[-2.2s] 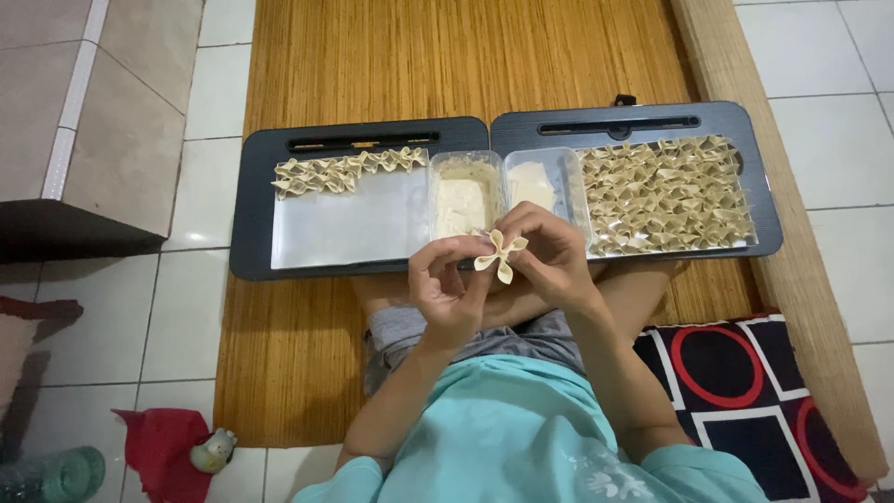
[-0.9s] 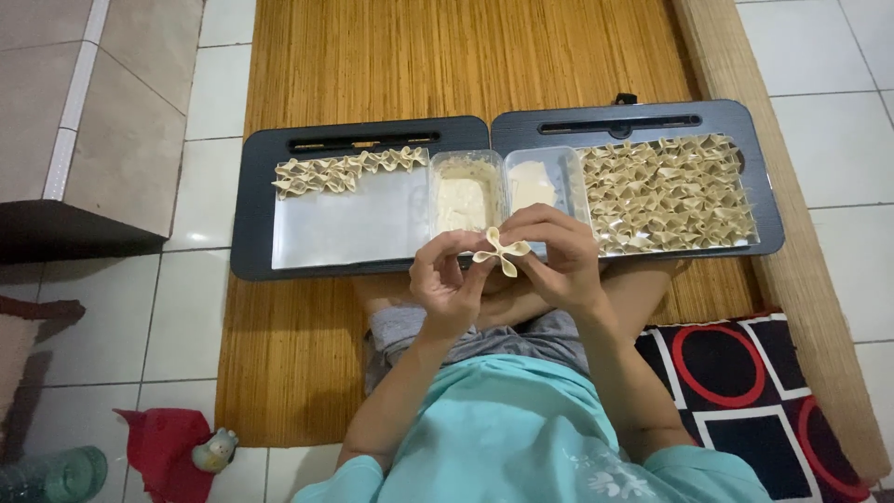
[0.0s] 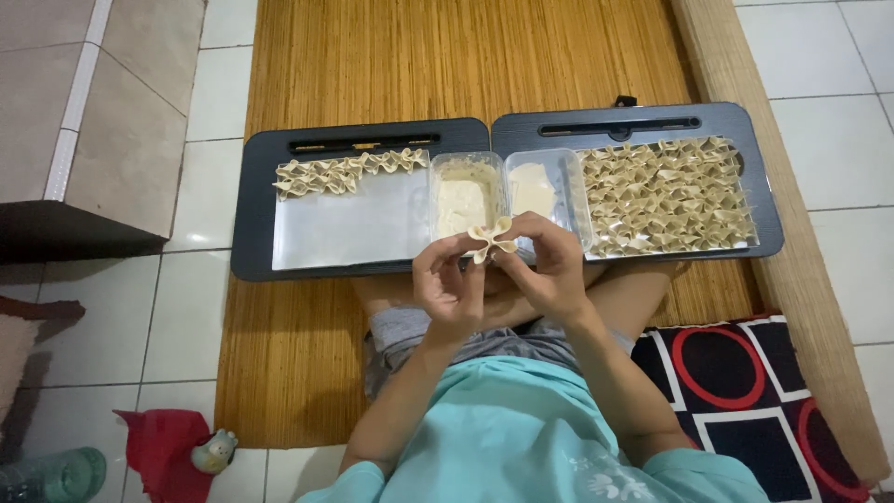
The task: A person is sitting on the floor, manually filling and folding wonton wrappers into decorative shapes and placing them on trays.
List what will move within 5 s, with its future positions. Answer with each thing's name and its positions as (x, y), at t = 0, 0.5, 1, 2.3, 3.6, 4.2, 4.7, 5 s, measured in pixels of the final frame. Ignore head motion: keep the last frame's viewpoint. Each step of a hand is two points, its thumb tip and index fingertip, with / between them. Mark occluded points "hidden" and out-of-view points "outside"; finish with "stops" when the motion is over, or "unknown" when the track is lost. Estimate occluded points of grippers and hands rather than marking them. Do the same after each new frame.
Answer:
flower-shaped folded wonton: (492, 240) (491, 256) (482, 252) (487, 250) (481, 248) (483, 239) (483, 245) (471, 244)
left hand: (483, 255)/(454, 238) (491, 255)/(458, 239) (487, 257)/(450, 243) (487, 257)/(461, 242) (477, 251)/(442, 233) (470, 252)/(433, 231) (481, 248)/(442, 222) (468, 246)/(431, 225)
right hand: (496, 251)/(500, 239) (497, 254)/(493, 250) (496, 257)/(491, 250) (494, 250)/(490, 245) (486, 252)/(484, 246) (486, 245)/(487, 233) (490, 240)/(485, 235) (480, 240)/(480, 220)

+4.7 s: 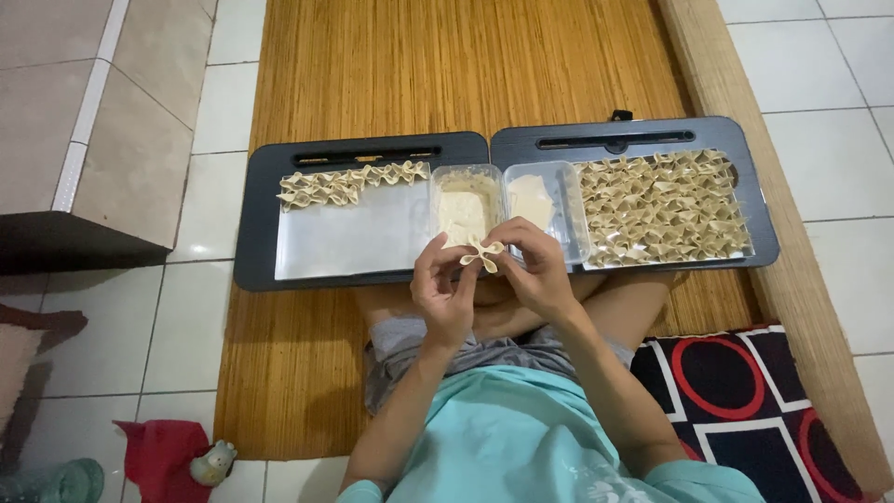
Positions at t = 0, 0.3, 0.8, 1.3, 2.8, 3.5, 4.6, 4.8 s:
flower-shaped folded wonton: (482, 254) (470, 254) (403, 235) (364, 185) (363, 193) stops
left hand: (480, 257)/(442, 232) (468, 256)/(432, 235) (412, 246)/(368, 237) (387, 255)/(373, 242) (392, 223)/(376, 197) (393, 225)/(377, 207) (438, 251)/(439, 240) (441, 252)/(442, 242)
right hand: (489, 250)/(484, 245) (480, 250)/(479, 230) (413, 232)/(407, 229) (370, 190)/(368, 190) (368, 191)/(366, 189) (419, 166)/(413, 154) (529, 221)/(539, 199) (529, 219)/(543, 199)

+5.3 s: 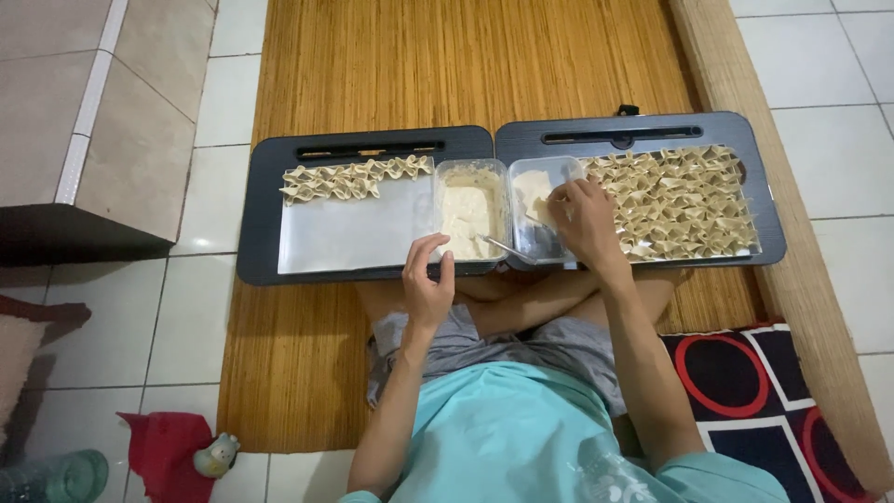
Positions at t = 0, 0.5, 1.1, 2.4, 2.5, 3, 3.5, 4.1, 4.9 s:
square wonton wrapper: (542, 205) (558, 194) (482, 255) (437, 238) (437, 239) (437, 237) (438, 237) (444, 234) (450, 215)
metal spoon: (500, 246) (500, 246) hidden (487, 225) (483, 224) (485, 208) (508, 177) (543, 160) (535, 187)
left hand: (447, 250)/(449, 239) (453, 250)/(454, 238) (467, 252)/(471, 252) (436, 250)/(428, 232) (436, 249)/(428, 231) (434, 250)/(429, 233) (434, 249)/(428, 230) (432, 245)/(434, 229) (438, 234)/(442, 214)
right hand: (546, 210)/(553, 200) (564, 192)/(575, 184) (490, 267)/(495, 243) (499, 224)/(500, 213) (485, 223)/(489, 215) (488, 198)/(489, 200) (522, 162)/(516, 171) (580, 147)/(567, 146) (575, 173)/(564, 173)

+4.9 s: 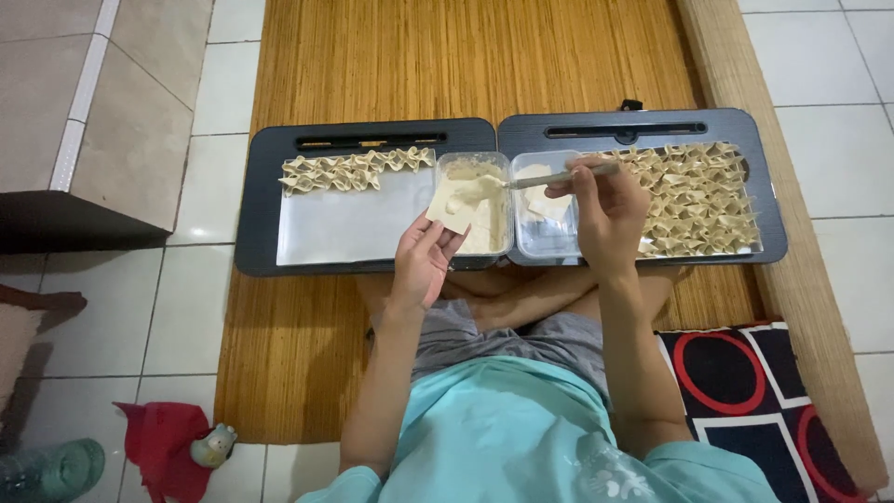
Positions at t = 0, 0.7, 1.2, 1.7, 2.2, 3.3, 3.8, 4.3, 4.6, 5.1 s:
metal spoon: (539, 180) (558, 175) (538, 197) (550, 188) (554, 192) (564, 172) (553, 174) (549, 178) (539, 189) (542, 188)
right hand: (581, 167)/(570, 166) (606, 166)/(593, 165) (580, 187)/(571, 185) (592, 182)/(584, 181) (595, 186)/(591, 187) (624, 169)/(622, 169) (612, 172)/(608, 173) (608, 177)/(603, 178) (593, 180)/(588, 182) (592, 179)/(586, 180)

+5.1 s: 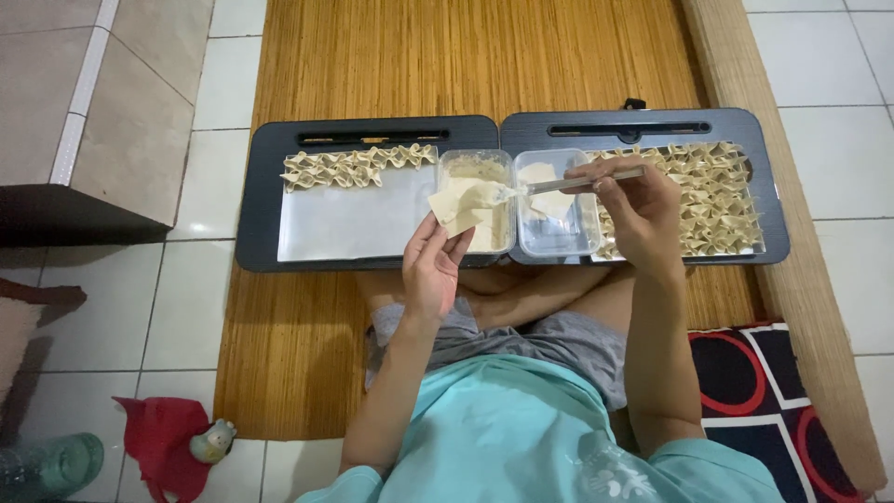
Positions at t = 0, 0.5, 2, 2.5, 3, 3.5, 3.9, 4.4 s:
square wonton wrapper: (455, 208) (459, 208) (456, 211) (458, 210) (457, 212) (439, 214) (448, 211) (471, 220)
metal spoon: (546, 186) (566, 169) (543, 176) (576, 158) (545, 175) (549, 181) (504, 229) hidden
left hand: (442, 227)/(445, 199) (446, 228)/(448, 200) (443, 228)/(444, 200) (442, 229)/(443, 203) (442, 230)/(443, 203) (422, 238)/(419, 205) (434, 239)/(420, 200) (462, 247)/(438, 208)
right hand: (597, 177)/(590, 178) (627, 163)/(623, 164) (593, 165)/(591, 167) (632, 150)/(628, 151) (602, 163)/(599, 163) (589, 176)/(585, 176) (525, 230)/(518, 224) (508, 221)/(495, 210)

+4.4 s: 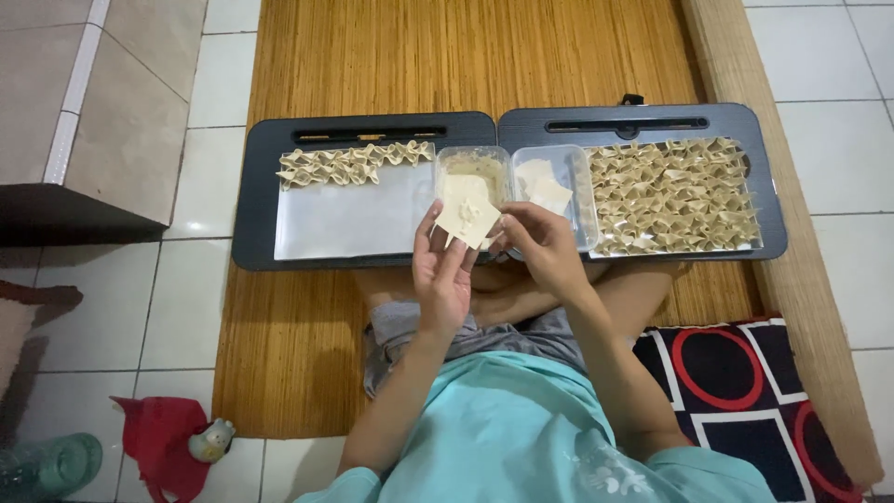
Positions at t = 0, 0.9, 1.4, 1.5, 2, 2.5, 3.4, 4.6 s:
square wonton wrapper: (468, 217) (487, 240) (483, 227) (480, 227) (481, 224) (481, 227) (481, 242) (475, 244)
left hand: (459, 244)/(435, 206) (493, 264)/(461, 217) (489, 240)/(463, 213) (486, 237)/(463, 213) (480, 232)/(466, 214) (478, 232)/(467, 215) (482, 252)/(476, 241) (483, 263)/(478, 254)
right hand: (505, 218)/(492, 207) (506, 227)/(490, 214) (509, 227)/(492, 199) (497, 257)/(492, 199) (489, 232)/(489, 211) (489, 230)/(491, 215) (487, 248)/(510, 212) (478, 258)/(477, 241)

